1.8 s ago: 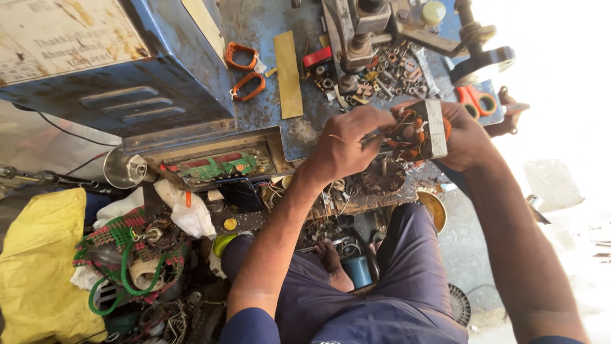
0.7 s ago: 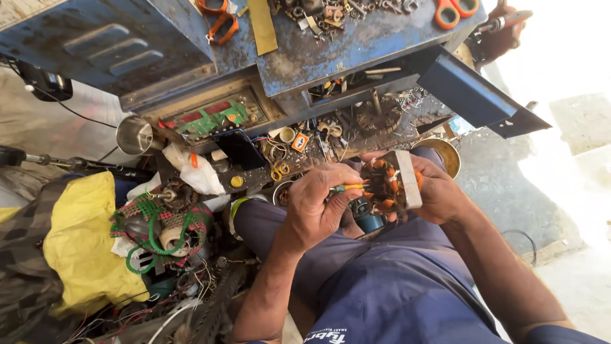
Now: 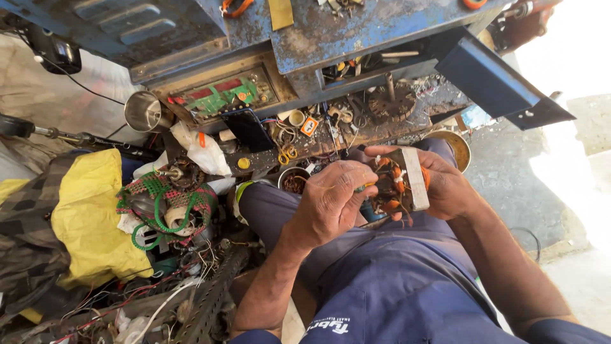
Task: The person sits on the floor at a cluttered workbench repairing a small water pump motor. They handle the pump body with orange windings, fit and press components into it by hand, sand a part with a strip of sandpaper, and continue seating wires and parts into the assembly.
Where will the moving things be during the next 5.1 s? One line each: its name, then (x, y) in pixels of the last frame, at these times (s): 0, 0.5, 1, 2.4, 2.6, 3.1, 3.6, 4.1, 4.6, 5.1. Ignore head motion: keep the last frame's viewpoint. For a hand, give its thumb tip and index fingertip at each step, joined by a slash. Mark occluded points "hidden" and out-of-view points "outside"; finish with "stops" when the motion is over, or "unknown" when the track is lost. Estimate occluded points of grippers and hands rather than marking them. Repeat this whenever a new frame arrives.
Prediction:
small yellow and green screwdriver: (365, 186) (355, 188) hidden (301, 176) hidden hidden hidden hidden (289, 179) (358, 180)
left hand: (376, 191)/(372, 177) (368, 189)/(361, 179) (375, 188)/(382, 176) (326, 179)/(327, 170) (347, 190)/(362, 174) (360, 201)/(371, 182) (354, 193)/(365, 176) (350, 187)/(364, 166) (311, 173)/(305, 158) (356, 183)/(358, 170)
right hand: (408, 165)/(372, 153) (413, 167)/(370, 152) (406, 165)/(369, 152) (391, 166)/(369, 147) (394, 170)/(371, 152) (394, 180)/(370, 161) (394, 181)/(368, 161) (384, 175)/(367, 155) (392, 170)/(371, 149) (402, 165)/(372, 149)

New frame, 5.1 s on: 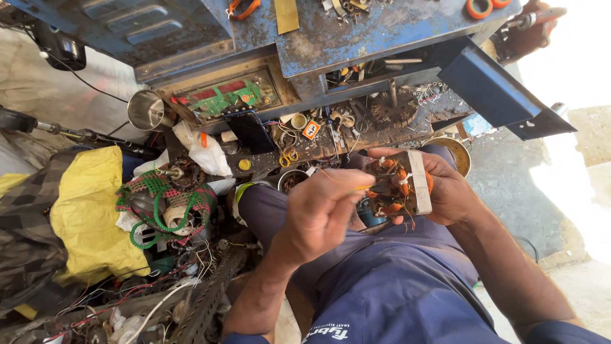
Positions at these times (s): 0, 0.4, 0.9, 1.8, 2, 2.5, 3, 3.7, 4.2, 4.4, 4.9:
small yellow and green screwdriver: (361, 188) hidden hidden hidden hidden hidden hidden hidden (359, 173) hidden hidden
left hand: (359, 191)/(362, 178) (375, 197)/(378, 183) (371, 192)/(371, 179) (372, 185)/(373, 173) (374, 184)/(375, 172) (368, 195)/(372, 181) (357, 198)/(357, 187) (360, 190)/(359, 181) (343, 197)/(359, 181) (358, 211)/(373, 189) (362, 217)/(376, 190)
right hand: (404, 173)/(375, 156) (404, 171)/(376, 150) (399, 171)/(374, 150) (401, 168)/(370, 153) (401, 168)/(370, 154) (393, 168)/(366, 157) (386, 176)/(366, 158) (389, 173)/(368, 156) (392, 177)/(368, 159) (392, 182)/(369, 167) (391, 191)/(368, 172)

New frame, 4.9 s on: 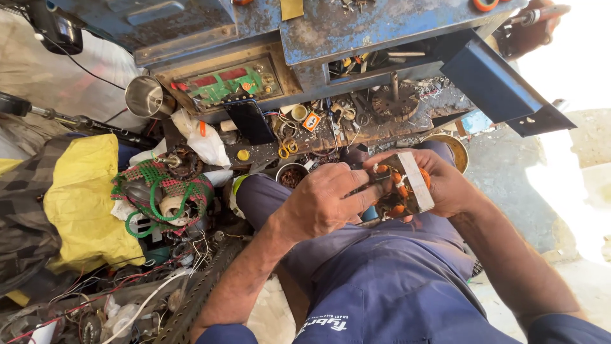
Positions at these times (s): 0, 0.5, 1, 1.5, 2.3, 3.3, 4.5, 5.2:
motor stator with orange windings: (403, 185) (401, 184) (398, 184) (402, 186) (401, 191) (433, 137) (421, 91) (413, 0)
left hand: (366, 212)/(382, 186) (363, 199)/(366, 180) (355, 194)/(364, 178) (364, 208)/(384, 187) (361, 211)/(374, 190) (387, 144)/(405, 139) (375, 102)/(388, 82) (323, 17)/(328, 3)
right hand: (395, 188)/(373, 168) (390, 184)/(368, 161) (390, 185)/(370, 164) (394, 193)/(370, 167) (393, 194)/(369, 172) (424, 140)/(399, 116) (409, 88)/(395, 76) outside

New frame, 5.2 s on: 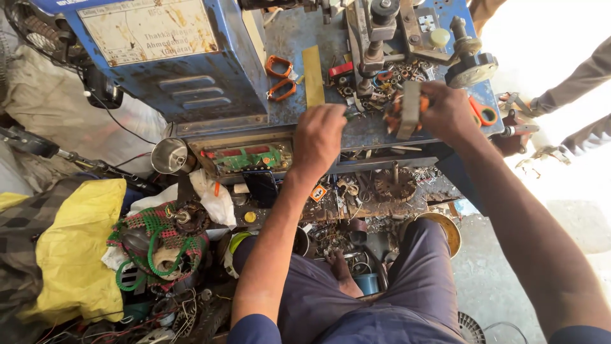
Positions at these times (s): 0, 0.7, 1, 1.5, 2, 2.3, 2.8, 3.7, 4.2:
long yellowish paper strip: (313, 76) (330, 71) (331, 101) (317, 126) (341, 153) (324, 151) (330, 138) (327, 109) (333, 119)
orange-handled scissors: (482, 113) (475, 110) (476, 111) (495, 117) (332, 212) (318, 207) (321, 194) (313, 169) (324, 173)
left hand: (335, 118)/(340, 110) (332, 102)/(327, 110) (336, 152)/(330, 130) (284, 167)/(275, 153) (301, 180)/(295, 169) (291, 170)/(287, 160) (295, 159)/(292, 150) (291, 130)/(293, 121) (294, 135)/(290, 125)
right hand: (412, 106)/(410, 86) (478, 122)/(471, 116) (477, 118)/(480, 108) (489, 129)/(500, 110) (344, 234)/(322, 203) (328, 225)/(310, 193) (331, 210)/(315, 181) (324, 184)/(309, 164) (332, 188)/(319, 163)

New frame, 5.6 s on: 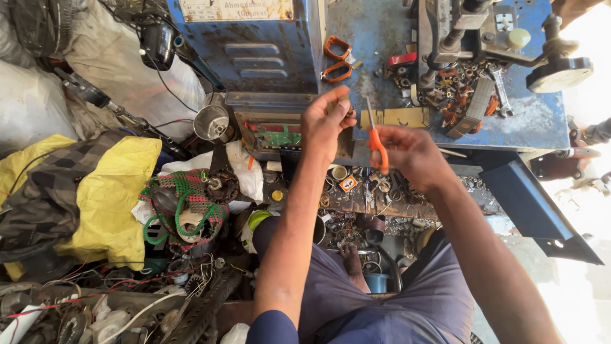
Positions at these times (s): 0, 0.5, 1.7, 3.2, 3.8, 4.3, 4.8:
motor stator with orange windings: (472, 107) (472, 107) (472, 107) (494, 159) (430, 234) (434, 242) (437, 242)
orange-handled scissors: (375, 140) (530, 122) stops
small folded yellowish paper piece: hidden hidden (414, 189) (392, 101) stops
small flat yellowish paper piece: hidden (385, 64) (383, 85) stops
left hand: (348, 104)/(345, 93) (383, 55)/(384, 56) (408, 193)/(411, 181) (410, 166)/(412, 152) (393, 242)/(402, 232) (392, 261)/(408, 247) (374, 149)/(377, 141)
right hand: (378, 156)/(372, 133) (534, 125)/(540, 123) (415, 199)/(414, 179) (481, 156)/(488, 135) (422, 239)/(406, 203) (427, 242)/(408, 212) (440, 245)/(419, 215)

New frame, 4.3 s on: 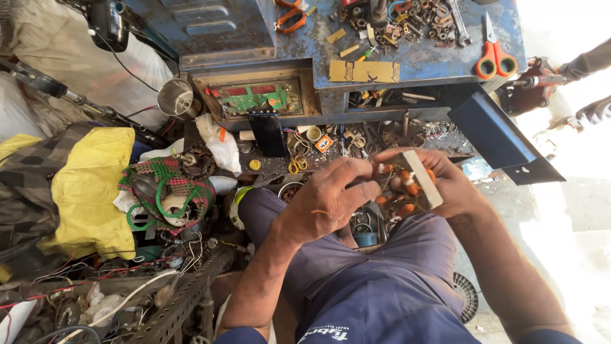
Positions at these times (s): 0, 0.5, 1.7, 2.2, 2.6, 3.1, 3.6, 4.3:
motor stator with orange windings: (409, 183) (413, 184) (434, 185) (433, 190) (433, 182) (427, 175) (427, 175) (421, 175)
small folded yellowish paper piece: (349, 51) (349, 51) hidden hidden (377, 176) hidden hidden hidden
left hand: (366, 205)/(378, 187) (335, 97)/(336, 88) (341, 182)/(348, 182) (377, 203)/(395, 197) (372, 177)/(372, 163) (389, 180)/(390, 168) (388, 181)/(383, 176) (384, 181)/(382, 181)
right hand: (400, 184)/(380, 159) (414, 186)/(392, 161) (424, 192)/(411, 154) (426, 185)/(406, 163) (422, 194)/(408, 154) (409, 176)/(401, 149) stops

